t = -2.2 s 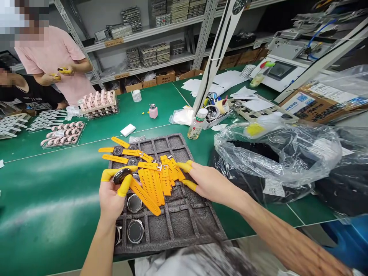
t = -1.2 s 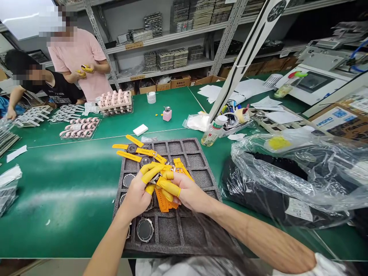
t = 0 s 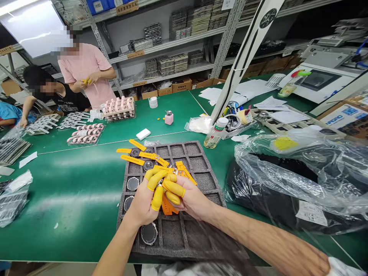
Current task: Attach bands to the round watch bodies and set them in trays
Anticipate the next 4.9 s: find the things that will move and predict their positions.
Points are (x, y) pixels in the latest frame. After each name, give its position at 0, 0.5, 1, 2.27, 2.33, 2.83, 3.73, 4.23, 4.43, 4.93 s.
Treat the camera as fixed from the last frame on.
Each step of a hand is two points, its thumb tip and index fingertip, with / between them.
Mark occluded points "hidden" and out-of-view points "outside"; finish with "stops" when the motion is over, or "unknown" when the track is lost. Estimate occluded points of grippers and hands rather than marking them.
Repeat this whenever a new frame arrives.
round black watch with orange band: (160, 182) (161, 188) (161, 186) (148, 175) (143, 171) (135, 168) stops
round black watch body: hidden hidden hidden (154, 183) (154, 183) (154, 183) (154, 183) (150, 182) (148, 182) (144, 181)
orange buckle band: (171, 199) (176, 204) (177, 202) (183, 181) (175, 178) (151, 173) stops
left hand: (161, 189)/(169, 172) (162, 188)/(170, 173) (163, 192)/(172, 175) (143, 180)/(144, 163) (134, 177)/(137, 165) (123, 162)/(122, 161) (150, 187)/(147, 183) (149, 187)/(147, 183) (145, 182)/(146, 182) (144, 182)/(147, 178)
right hand: (162, 184)/(168, 189) (163, 186)/(167, 190) (165, 186)/(169, 190) (167, 188)/(170, 187) (167, 184)/(170, 184) (153, 170)/(150, 170) (164, 185)/(163, 176) (168, 184)/(165, 174) (161, 188)/(164, 176) (182, 187)/(180, 189)

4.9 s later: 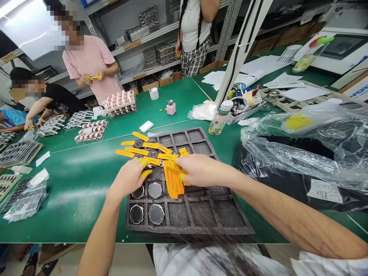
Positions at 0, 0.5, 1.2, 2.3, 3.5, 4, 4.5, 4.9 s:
round black watch body: (147, 168) (160, 164) (160, 165) (161, 167) (161, 164) (162, 166) (159, 165) (162, 166)
long orange band: (174, 168) (179, 183) (178, 182) (178, 173) (176, 181) (175, 183) (176, 191) (174, 183)
left hand: (148, 170)/(151, 166) (161, 168)/(168, 156) (159, 171)/(170, 156) (163, 174)/(168, 161) (160, 168)/(166, 155) (160, 171)/(168, 156) (165, 168)/(168, 158) (161, 169)/(167, 156)
right hand: (185, 171)/(183, 174) (161, 172)/(164, 174) (163, 169)/(167, 178) (172, 168)/(176, 172) (168, 165)/(171, 175) (165, 169)/(168, 179) (165, 172)/(166, 173) (165, 170)/(167, 177)

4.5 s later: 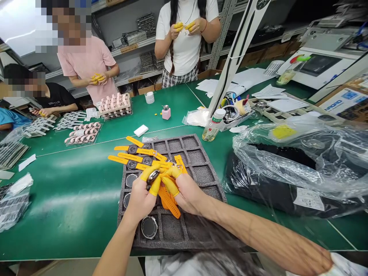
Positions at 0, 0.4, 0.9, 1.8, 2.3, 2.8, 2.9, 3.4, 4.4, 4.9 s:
round black watch body: (153, 176) (156, 177) (157, 179) (159, 180) (159, 179) (160, 179) (159, 180) (160, 180) (161, 181) (161, 182)
left hand: (160, 178)/(163, 167) (155, 179)/(162, 166) (156, 180)/(165, 167) (155, 180)/(165, 166) (154, 181)/(164, 166) (155, 180)/(166, 166) (156, 180)/(166, 166) (155, 181)/(167, 166) (161, 187)/(169, 169) (163, 186)/(170, 170)
right hand: (159, 182)/(161, 182) (159, 182)/(161, 188) (160, 185)/(164, 190) (163, 180)/(167, 188) (162, 180)/(167, 186) (161, 182)/(169, 187) (162, 182)/(169, 187) (164, 180)/(168, 187) (166, 180)/(168, 188) (167, 183)/(170, 187)

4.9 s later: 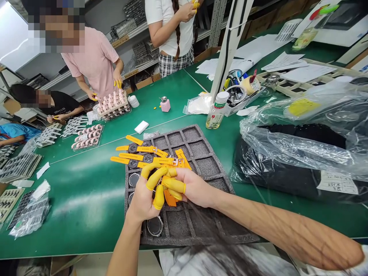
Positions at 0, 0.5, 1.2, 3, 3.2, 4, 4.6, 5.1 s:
round black watch body: (159, 182) (160, 182) (158, 182) (144, 210) (143, 195) (149, 181) stops
long orange band: hidden hidden hidden (130, 221) (126, 201) (137, 176) (133, 175) (133, 175)
orange buckle band: hidden hidden hidden hidden (162, 193) (163, 183) stops
left hand: (161, 187)/(166, 170) (161, 191)/(168, 170) (160, 190)/(167, 170) (117, 228)/(119, 231) (113, 214)/(123, 209) (133, 172)/(137, 173) (133, 188)/(132, 186) (136, 188)/(132, 187)

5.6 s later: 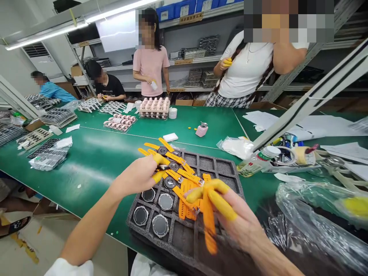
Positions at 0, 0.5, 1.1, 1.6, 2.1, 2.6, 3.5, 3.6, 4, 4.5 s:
round black watch body: (163, 166) (188, 174) (189, 175) (191, 178) (190, 179) (181, 170) (191, 178) (192, 179) (194, 180) (195, 183)
long orange band: (209, 221) (205, 197) (204, 195) (202, 195) (204, 196) (200, 196) hidden hidden hidden hidden
orange buckle band: hidden hidden hidden hidden hidden (216, 186) (215, 195) (215, 194) (219, 194) (226, 197)
left hand: (163, 173)/(166, 170) (183, 176)/(204, 166) (185, 177)/(205, 166) (193, 181)/(208, 171) (192, 184)/(207, 174) (192, 174)/(187, 169) (188, 180)/(207, 170) (188, 180)/(209, 170) (195, 184)/(211, 173) (201, 186)/(216, 178)
right hand: (205, 186)/(196, 190) (191, 182)/(191, 187) (195, 178)/(195, 187) (198, 179)/(196, 186) (197, 180)/(194, 187) (222, 197)/(209, 179) (200, 183)/(197, 190) (201, 183)/(198, 190) (207, 180)/(202, 189) (206, 183)/(203, 189)

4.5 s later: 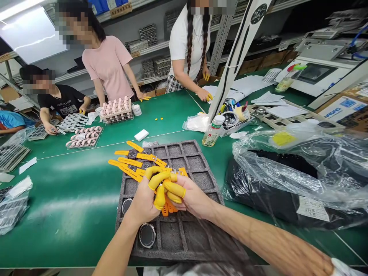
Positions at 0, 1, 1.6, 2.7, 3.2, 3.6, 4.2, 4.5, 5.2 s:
round black watch body: (159, 186) (135, 182) (130, 186) stops
round black watch body: (148, 209) (148, 209) (148, 209) hidden (129, 193) (149, 176) (150, 180) (149, 180) (148, 181)
orange buckle band: (171, 202) (147, 185) (127, 206) (119, 213) (119, 213) hidden hidden hidden hidden
long orange band: hidden hidden hidden (164, 191) (184, 182) (163, 194) (162, 196) (161, 196) (166, 195)
left hand: (163, 189)/(173, 174) (124, 187)/(129, 185) (116, 181)/(116, 183) (146, 209)/(147, 207) (133, 197)/(135, 190) (146, 183)/(155, 167) (145, 184)/(158, 168) (149, 185)/(158, 168) (151, 186)/(153, 172)
right hand: (163, 186)/(167, 189) (163, 183)/(162, 184) (156, 198)/(152, 197) (162, 183)/(160, 182) (157, 167)/(167, 163) (151, 181)/(157, 186) (149, 185)/(160, 190) (150, 179)/(157, 187) (156, 179)/(159, 183)

